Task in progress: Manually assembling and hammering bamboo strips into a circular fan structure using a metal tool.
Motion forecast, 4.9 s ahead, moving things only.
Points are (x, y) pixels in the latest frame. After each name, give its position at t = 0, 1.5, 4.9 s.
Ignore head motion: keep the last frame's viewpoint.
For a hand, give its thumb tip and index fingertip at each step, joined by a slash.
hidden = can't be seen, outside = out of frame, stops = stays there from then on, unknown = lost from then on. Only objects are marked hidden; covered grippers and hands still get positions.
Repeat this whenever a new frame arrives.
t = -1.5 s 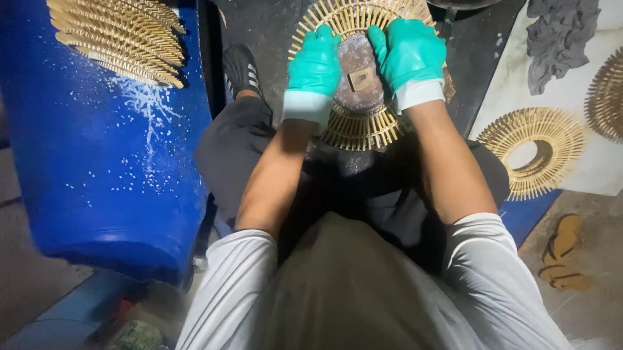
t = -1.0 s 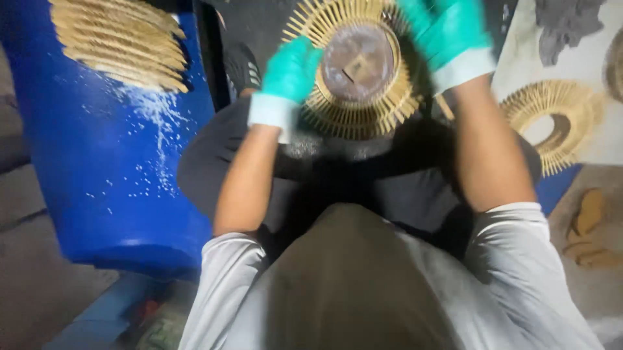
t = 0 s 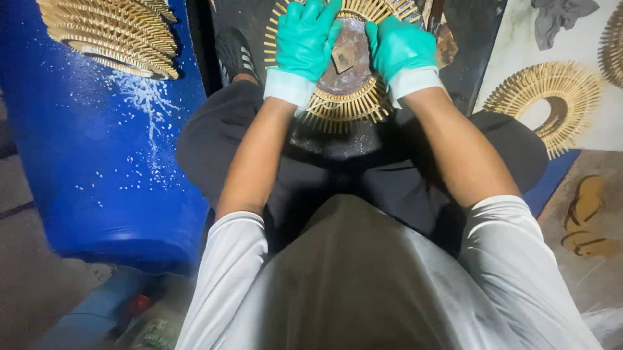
spoked bamboo ring: (346, 53) (357, 60) hidden
round metal disc with square peg: (345, 56) (357, 65) (354, 21)
left hand: (337, 25)/outside (335, 35)/(338, 9) outside

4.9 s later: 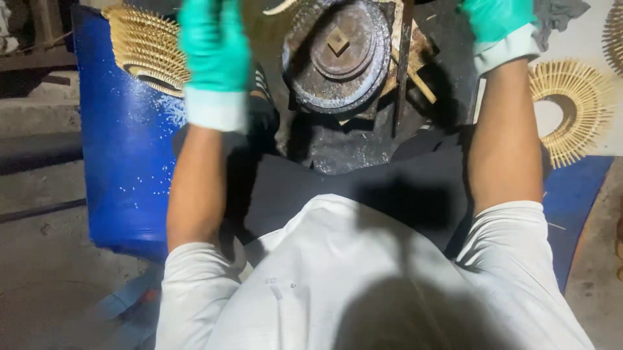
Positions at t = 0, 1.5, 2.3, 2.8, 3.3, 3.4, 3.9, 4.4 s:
spoked bamboo ring: hidden (341, 45) (334, 40) (333, 42) (326, 50) (326, 49) (329, 55) (316, 48)
round metal disc with square peg: (341, 42) (341, 42) (344, 38) (335, 42) (324, 49) (325, 48) (332, 55) (311, 45)
left hand: (239, 7)/outside (287, 60)/(280, 46) (340, 67)/outside (340, 86)/(328, 22) (327, 72)/(306, 38) (324, 67)/(307, 36) (325, 68)/(322, 38) (305, 56)/(298, 29)

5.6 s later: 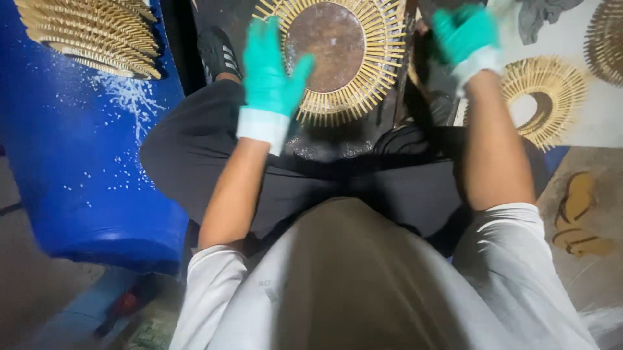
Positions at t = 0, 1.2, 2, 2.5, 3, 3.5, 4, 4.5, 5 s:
round metal disc with square peg: (325, 47) (327, 48) (335, 49) (337, 50) (314, 42) (325, 51) (329, 55) (329, 51) (332, 50)
long dark metal blade tool: (407, 58) (436, 67) (435, 58) (483, 67) (475, 103) (458, 102) (435, 74) (432, 135) (404, 158)
flat bamboo stick: (415, 70) (415, 70) (415, 70) (439, 80) (405, 116) (419, 112) (402, 80) (427, 96) (388, 168)
left hand: (306, 59)/(267, 20) (328, 92)/(331, 33) (330, 87)/(350, 46) (336, 86)/(352, 50) (368, 46)/(368, 38) (347, 70)/(331, 19) (339, 89)/(335, 25) (340, 83)/(333, 20) (338, 81)/(335, 21)
right hand: (434, 13)/(442, 26) (432, 37)/(423, 48) (409, 66)/(413, 66) (457, 72)/(465, 79) (434, 72)/(437, 75) (419, 79)/(423, 80) (413, 68)/(429, 63) (432, 86)/(438, 72) (394, 139)/(387, 120)

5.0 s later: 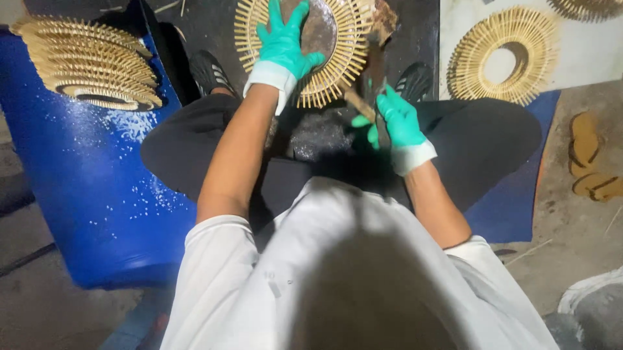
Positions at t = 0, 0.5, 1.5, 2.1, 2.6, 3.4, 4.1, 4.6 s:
long dark metal blade tool: (381, 102) (398, 77) (409, 33) (409, 27) (385, 109) (387, 109) (387, 88) (382, 113)
flat bamboo stick: (361, 105) (369, 91) (383, 43) (389, 32) (367, 107) (369, 113) (370, 96) (364, 120)
left hand: (319, 61)/(305, 4) (312, 75)/(317, 17) (320, 71)/(312, 13) (323, 71)/(313, 10) (322, 72)/(310, 11) (323, 68)/(306, 9) (312, 80)/(320, 20) (324, 61)/(309, 6)
right hand: (378, 100)/(370, 86) (387, 85)/(404, 57) (390, 44)/(417, 12) (394, 33)/(411, 10) (388, 101)/(387, 79) (384, 100)/(383, 78) (382, 88)/(382, 65) (377, 107)/(377, 87)

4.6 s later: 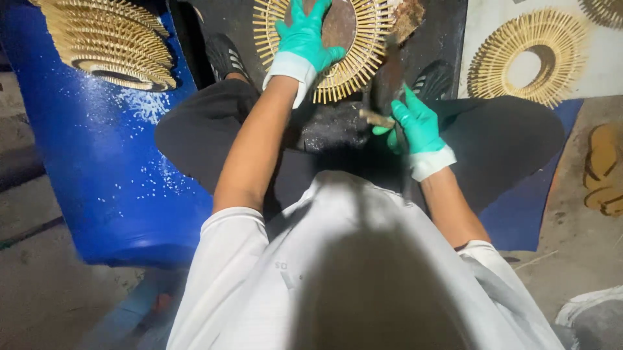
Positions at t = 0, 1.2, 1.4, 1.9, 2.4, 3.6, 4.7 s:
long dark metal blade tool: (397, 112) (397, 109) (407, 81) (428, 29) (396, 112) (427, 52) (424, 102)
flat bamboo stick: (378, 119) (377, 115) (381, 101) (401, 41) (380, 118) (402, 72) (402, 80)
left hand: (340, 54)/outside (325, 65)/(336, 7) (327, 62)/(335, 5) (336, 63)/(331, 5) (336, 63)/(333, 6) (337, 66)/(326, 5) (329, 72)/(333, 11)
right hand: (392, 106)/(393, 85) (391, 100)/(395, 78) (399, 88)/(416, 64) (407, 37)/(450, 6) (395, 104)/(396, 82) (424, 62)/(439, 35) (422, 77)/(450, 48)

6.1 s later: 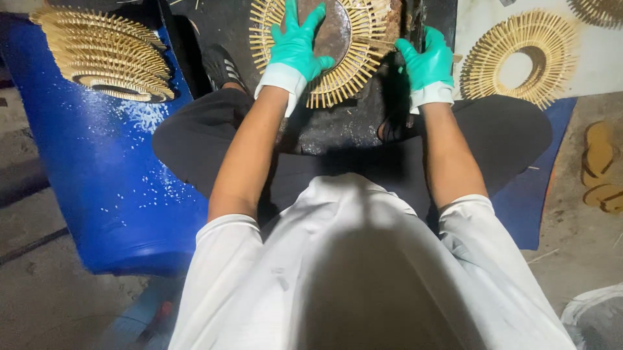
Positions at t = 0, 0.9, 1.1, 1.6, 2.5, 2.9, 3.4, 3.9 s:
long dark metal blade tool: (418, 31) (419, 35) (422, 32) (428, 93) (435, 103) (438, 103) (498, 25) (433, 26)
flat bamboo stick: (393, 46) (394, 44) (390, 44) (372, 73) (371, 79) (377, 75) (420, 26) (393, 40)
left hand: (329, 66)/(321, 7) (328, 67)/(321, 7) (326, 70)/(324, 6) (327, 62)/(320, 5) (321, 71)/(324, 11) (322, 73)/(318, 17) (270, 53)/(247, 43) (294, 49)/(243, 26)
right hand: (399, 42)/(421, 28) (403, 42)/(420, 29) (406, 45)/(422, 36) (386, 76)/(387, 62) (380, 82)/(381, 69) (386, 77)/(388, 62) (440, 31)/(443, 34) (402, 37)/(423, 33)

